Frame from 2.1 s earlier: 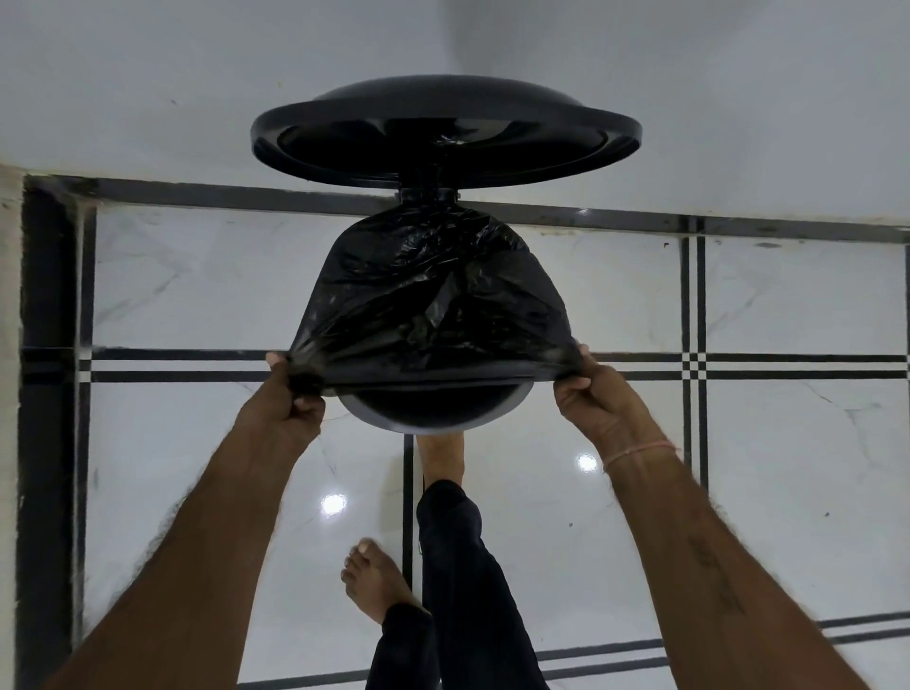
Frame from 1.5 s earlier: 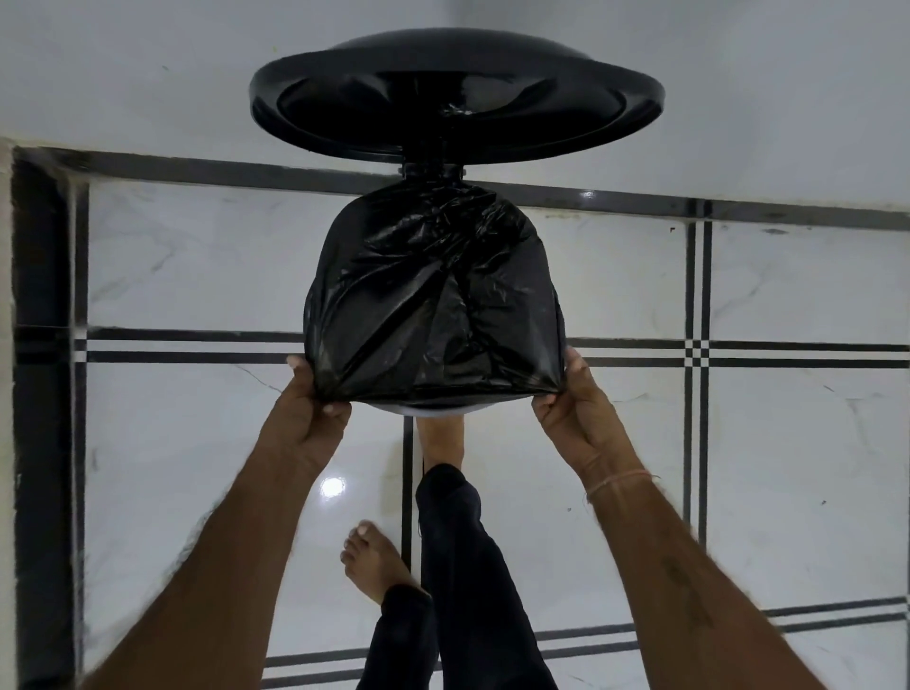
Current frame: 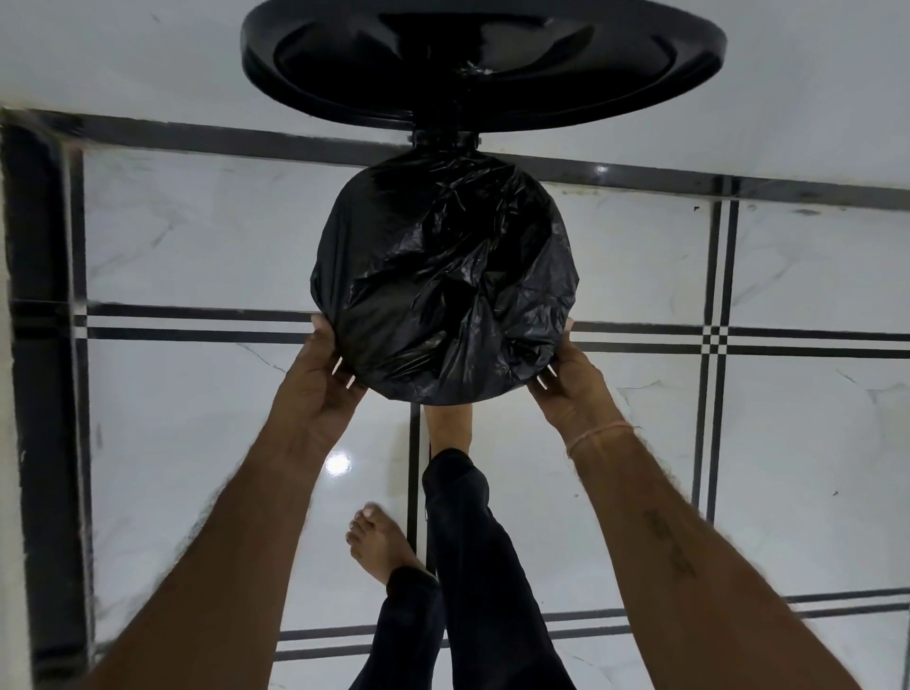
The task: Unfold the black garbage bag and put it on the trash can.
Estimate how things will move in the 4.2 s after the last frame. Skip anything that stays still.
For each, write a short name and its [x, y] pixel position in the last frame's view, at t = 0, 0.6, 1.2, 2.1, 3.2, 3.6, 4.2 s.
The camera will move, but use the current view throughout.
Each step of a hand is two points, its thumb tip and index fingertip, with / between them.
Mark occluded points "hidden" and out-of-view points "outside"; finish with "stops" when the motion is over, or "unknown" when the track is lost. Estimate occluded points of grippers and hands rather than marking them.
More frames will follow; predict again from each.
left hand: [322, 317]/[348, 312] [297, 270]/[320, 285] [317, 251]/[331, 277] [305, 257]/[317, 286] [338, 286]/[332, 289] [345, 340]/[354, 351] [335, 330]/[344, 337]
right hand: [554, 319]/[536, 332] [582, 297]/[538, 312] [594, 298]/[529, 296] [403, 301]/[419, 255] [489, 328]/[479, 285] [549, 326]/[571, 317] [568, 336]/[545, 337]

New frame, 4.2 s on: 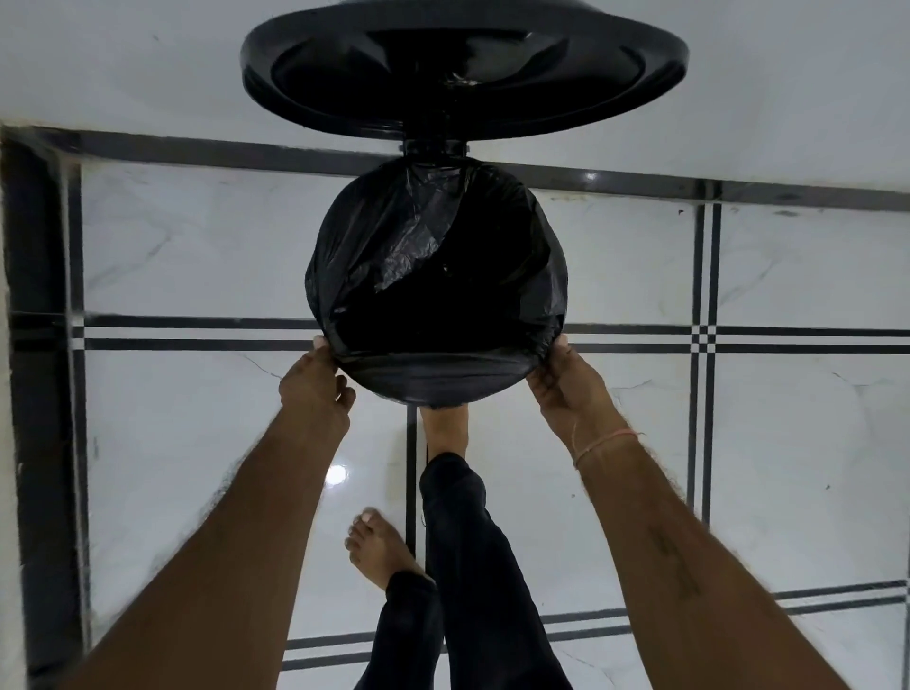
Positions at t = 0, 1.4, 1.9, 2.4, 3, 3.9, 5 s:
left hand: [330, 335]/[339, 341] [320, 310]/[332, 316] [323, 334]/[314, 318] [308, 284]/[314, 318] [316, 232]/[324, 268] [332, 199]/[346, 223] [321, 194]/[355, 227]
right hand: [558, 335]/[536, 337] [548, 320]/[541, 316] [550, 315]/[542, 310] [555, 293]/[557, 290] [563, 260]/[568, 278] [553, 231]/[541, 258] [554, 219]/[542, 267]

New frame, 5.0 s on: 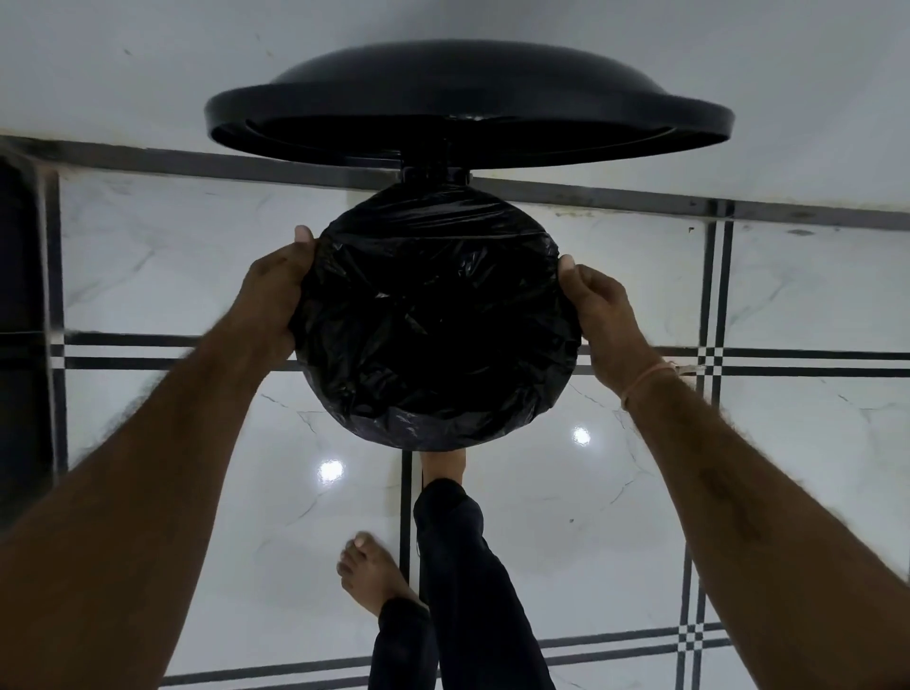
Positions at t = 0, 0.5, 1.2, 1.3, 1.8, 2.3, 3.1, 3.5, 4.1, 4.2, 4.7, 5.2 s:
black garbage bag: [438, 316] [437, 316] [439, 318] [438, 319] [438, 324] [435, 317] [435, 318] [437, 327] [439, 341] [441, 349] [441, 349] hidden
round black trash can lid: [469, 107] [469, 107] [469, 107] [469, 107] [469, 107] [469, 107] [469, 107] [469, 107] [469, 107] [469, 107] [458, 269] [441, 338]
left hand: [309, 225]/[346, 260] [311, 293]/[338, 289] [304, 337]/[299, 337] [297, 347]/[304, 346] [310, 365]/[335, 364] [304, 348]/[332, 344] [305, 356]/[333, 354] [322, 379]/[338, 375] [278, 356]/[298, 374] [244, 295]/[255, 306] [326, 322]/[294, 278] [413, 458]/[353, 410]
right hand: [562, 256]/[547, 305] [576, 282]/[550, 311] [569, 332]/[567, 346] [560, 336]/[548, 361] [562, 341]/[535, 345] [372, 310]/[383, 319] [392, 370]/[397, 345] [522, 393]/[549, 354] [586, 341]/[607, 327] [654, 267]/[667, 242] [611, 288]/[617, 258] [516, 411]/[553, 362]

